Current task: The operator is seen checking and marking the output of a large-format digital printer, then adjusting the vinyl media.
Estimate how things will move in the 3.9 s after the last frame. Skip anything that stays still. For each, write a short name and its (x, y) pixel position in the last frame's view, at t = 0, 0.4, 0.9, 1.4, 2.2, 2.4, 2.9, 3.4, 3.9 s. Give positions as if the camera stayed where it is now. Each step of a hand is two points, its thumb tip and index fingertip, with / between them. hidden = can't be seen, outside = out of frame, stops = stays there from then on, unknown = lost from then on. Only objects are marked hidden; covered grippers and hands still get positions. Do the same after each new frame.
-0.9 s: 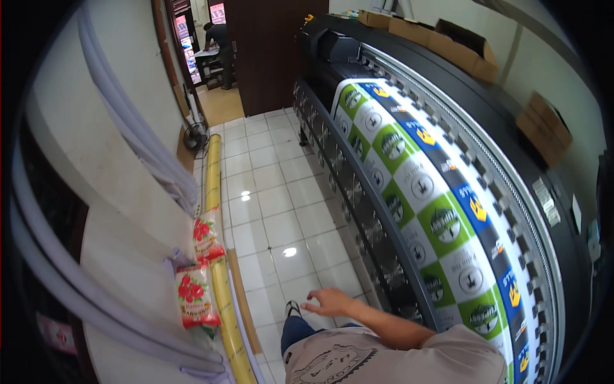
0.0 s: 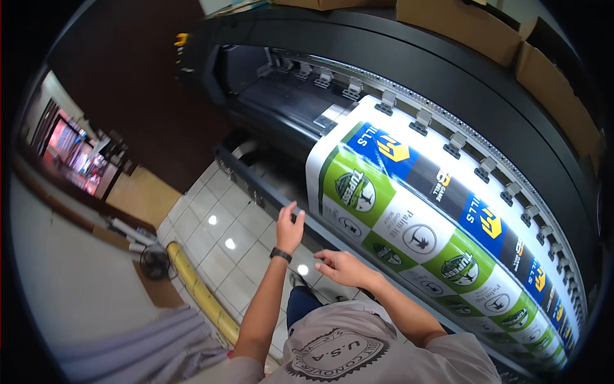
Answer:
printed vinyl banner sheet: (441, 226) (391, 158) (380, 151) (387, 146) (398, 157) (397, 157) (409, 177) (391, 143) (318, 113)
left hand: (301, 213)/(295, 204) (317, 178)/(310, 173) (315, 175)/(310, 177) (323, 162)/(332, 142) (321, 164)/(330, 144) (328, 152)/(333, 139) (359, 116)/(363, 115) (348, 114)/(352, 104) (196, 165)/(194, 155)
right hand: (320, 267)/(320, 259) (318, 159)/(326, 153) (324, 131)/(343, 124) (334, 122)/(357, 119) (328, 116)/(351, 116) (342, 113)/(358, 117) (393, 116)/(398, 118) (371, 108)/(375, 108) (186, 153)/(188, 154)

